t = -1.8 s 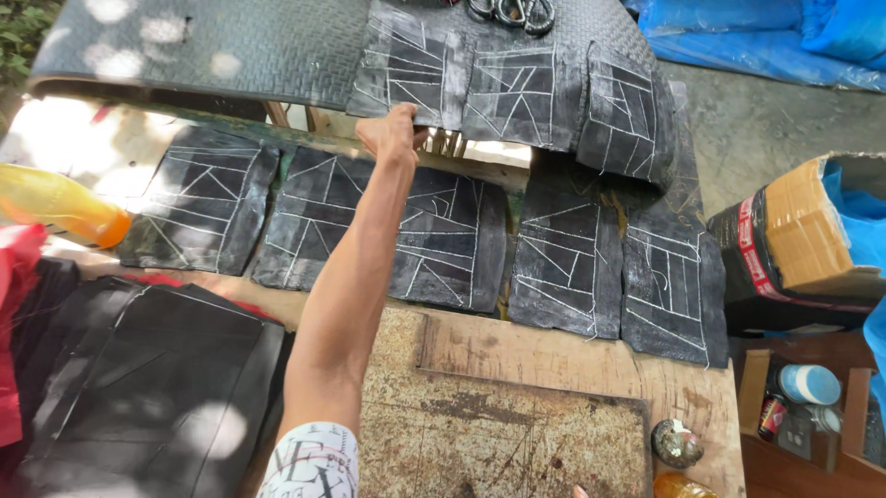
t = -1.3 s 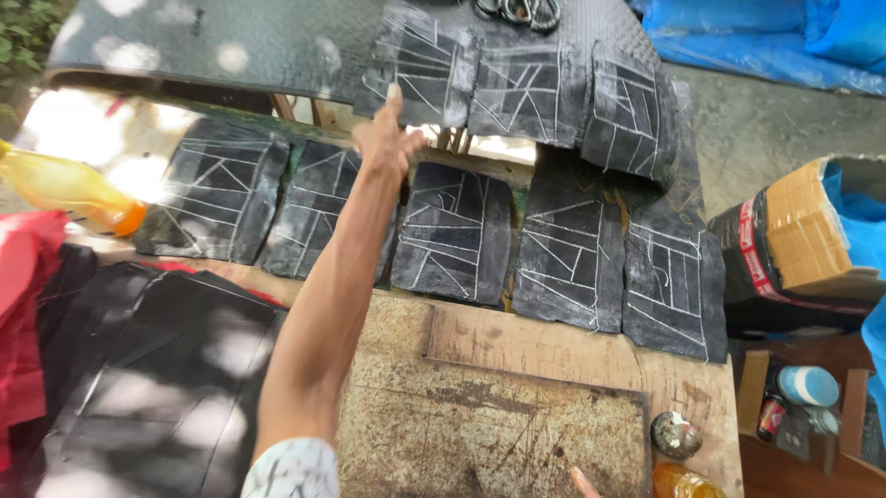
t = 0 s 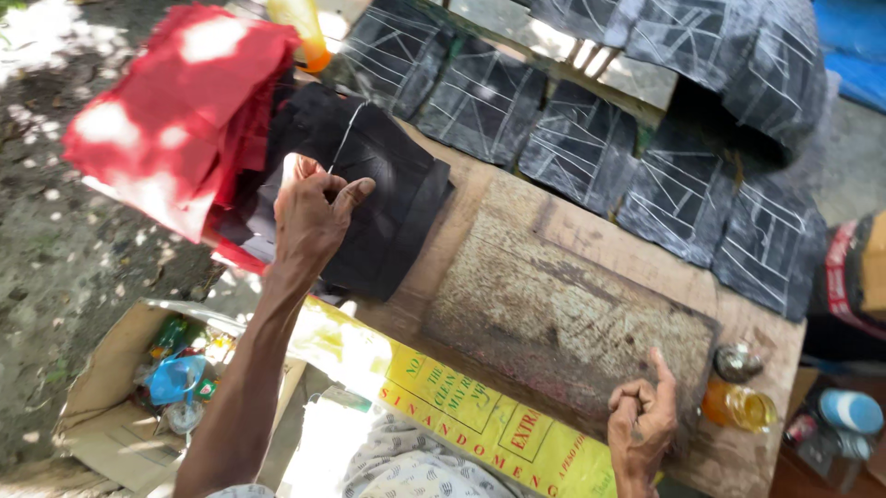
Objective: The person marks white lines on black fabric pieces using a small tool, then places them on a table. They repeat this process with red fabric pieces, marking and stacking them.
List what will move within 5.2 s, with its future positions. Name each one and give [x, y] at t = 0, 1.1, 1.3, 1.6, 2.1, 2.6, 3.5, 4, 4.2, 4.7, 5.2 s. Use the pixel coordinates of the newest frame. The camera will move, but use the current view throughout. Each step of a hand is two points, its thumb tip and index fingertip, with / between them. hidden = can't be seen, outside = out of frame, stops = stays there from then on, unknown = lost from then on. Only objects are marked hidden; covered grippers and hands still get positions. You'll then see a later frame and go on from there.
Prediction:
black patchwork piece with white seam lines: [353, 187] [603, 325] [624, 334] [633, 332] [641, 330] [635, 332] [638, 325] stops
left hand: [379, 192]/[349, 191] [619, 335]/[631, 281] [630, 338]/[668, 293] [633, 332]/[665, 299] [639, 353]/[679, 290] [628, 344]/[670, 291] [625, 343]/[671, 287] [630, 346]/[684, 288] [621, 344]/[667, 289] stops
right hand: [634, 398]/[656, 351] [784, 420]/[797, 383] [772, 435]/[762, 391] [787, 422]/[777, 386] [825, 466]/[839, 446] [632, 449]/[684, 413] [639, 446]/[677, 396] [572, 430]/[596, 369] [631, 445]/[668, 399] [654, 447]/[694, 395] [569, 428]/[600, 364]

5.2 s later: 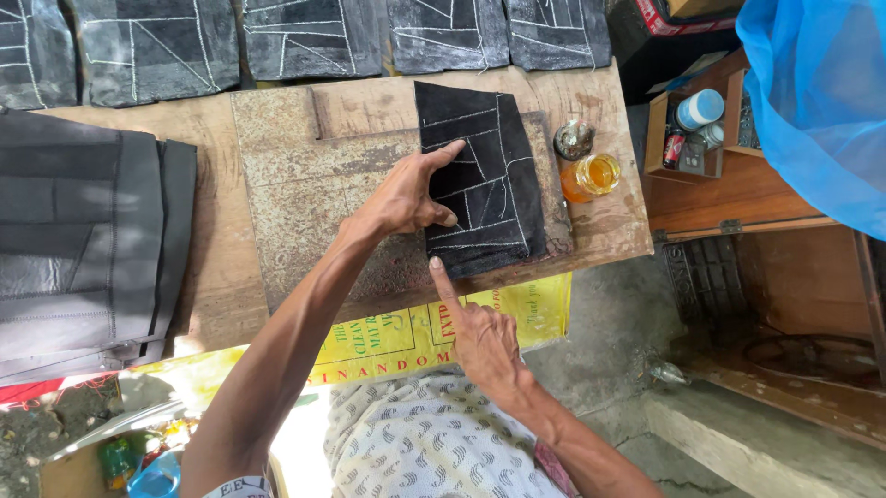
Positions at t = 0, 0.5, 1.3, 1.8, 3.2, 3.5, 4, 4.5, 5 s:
black patchwork piece with white seam lines: [478, 177] [472, 184] [468, 184] [473, 180] [434, 190] [445, 194] [452, 212] [471, 213] [465, 205]
left hand: [450, 223]/[457, 139] [448, 226]/[453, 140] [446, 227]/[453, 140] [445, 228]/[450, 140] [398, 232]/[386, 204] [406, 212]/[389, 162] [413, 215]/[411, 167] [424, 234]/[425, 168] [416, 224]/[422, 165]
right hand: [458, 329]/[443, 261] [550, 302]/[547, 235] [548, 305]/[545, 229] [461, 323]/[443, 258] [502, 262]/[492, 203] [599, 212]/[576, 174] [624, 189]/[601, 160] [596, 253]/[599, 227] [523, 311]/[540, 237]

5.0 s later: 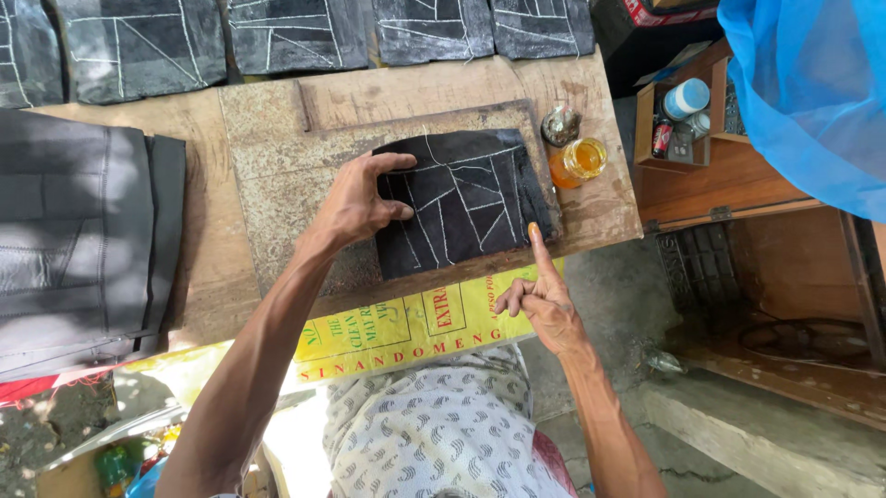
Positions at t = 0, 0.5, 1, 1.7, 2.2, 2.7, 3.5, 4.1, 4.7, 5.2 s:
right hand: [518, 306]/[534, 232] [434, 325]/[428, 260] [506, 293]/[511, 225] [437, 340]/[412, 275] [427, 335]/[393, 263] [425, 343]/[389, 277] [535, 289]/[523, 223] [620, 179]/[599, 177] [476, 305]/[484, 234] [434, 310]/[428, 246]

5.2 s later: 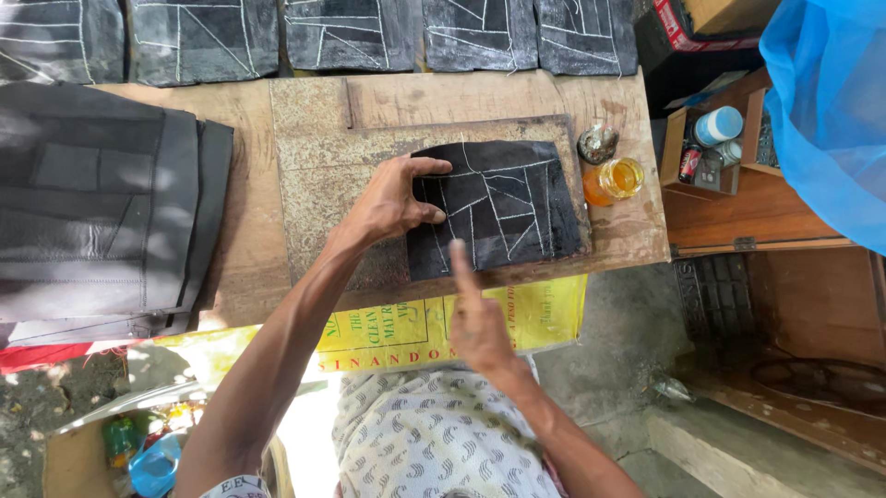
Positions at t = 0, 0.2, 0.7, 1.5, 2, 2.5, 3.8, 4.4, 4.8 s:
black patchwork piece with white seam lines: [491, 208] [490, 207] [489, 205] [491, 217] [481, 212] [504, 155] [500, 175] stops
left hand: [440, 223]/[448, 164] [437, 223]/[445, 165] [437, 220]/[446, 163] [460, 185]/[462, 170] [465, 187]/[491, 171] [482, 159]/[514, 115] [471, 215]/[462, 155] stops
right hand: [456, 308]/[457, 244] [438, 328]/[416, 259] [549, 318]/[568, 250] [516, 315]/[490, 259] [644, 249]/[628, 203] [652, 189]/[635, 162] [495, 330]/[493, 261] [506, 309]/[505, 239] [486, 316]/[465, 251]

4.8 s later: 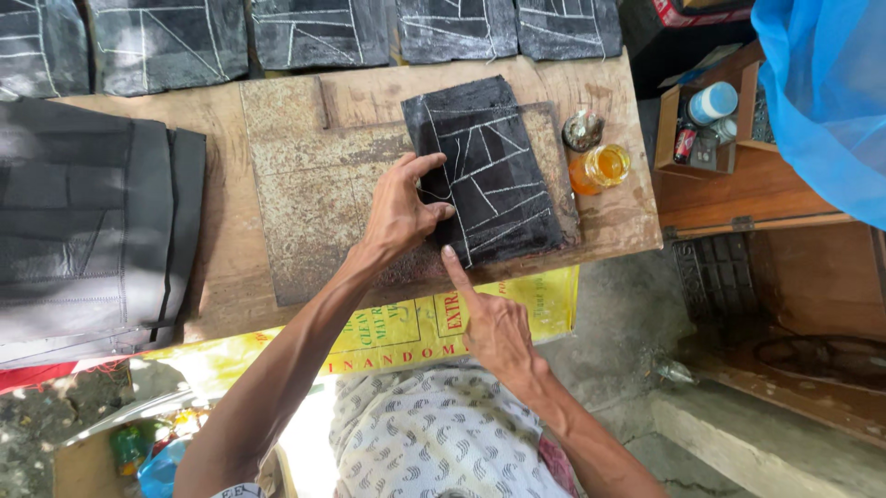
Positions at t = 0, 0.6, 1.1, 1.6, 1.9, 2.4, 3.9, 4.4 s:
black patchwork piece with white seam lines: [480, 173] [475, 181] [434, 204] [406, 214] [417, 204] [455, 216] [478, 203] [473, 204]
left hand: [450, 214]/[440, 156] [437, 201]/[417, 140] [388, 201]/[410, 123] [365, 194]/[404, 181] [373, 202]/[403, 177] [392, 190]/[354, 143] [418, 210]/[371, 155] [419, 212]/[372, 156]
right hand: [476, 320]/[450, 255] [535, 293]/[518, 246] [581, 217]/[552, 175] [539, 236]/[483, 198] [581, 221]/[566, 168] [501, 276]/[515, 200] [556, 270]/[574, 239] [530, 222]/[561, 167]

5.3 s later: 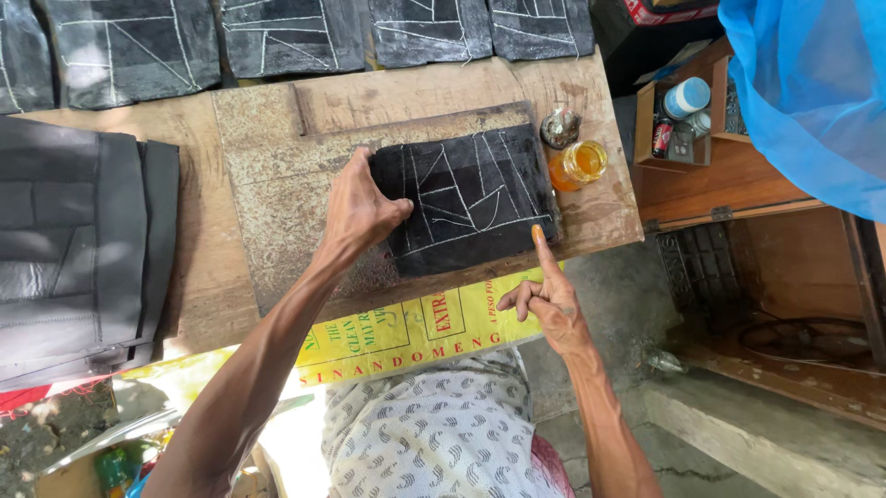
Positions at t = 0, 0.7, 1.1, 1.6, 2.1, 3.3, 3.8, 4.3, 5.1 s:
black patchwork piece with white seam lines: [464, 198] [468, 196] [466, 197] [464, 200] [458, 191] outside outside outside outside
left hand: [402, 201]/[363, 149] [405, 200]/[371, 149] [403, 200]/[367, 147] [405, 200]/[371, 149] [397, 197]/[363, 149] outside outside outside outside
right hand: [527, 302]/[538, 231] [444, 317]/[438, 260] [491, 305]/[486, 237] [439, 320]/[409, 261] [472, 281]/[452, 239] unknown

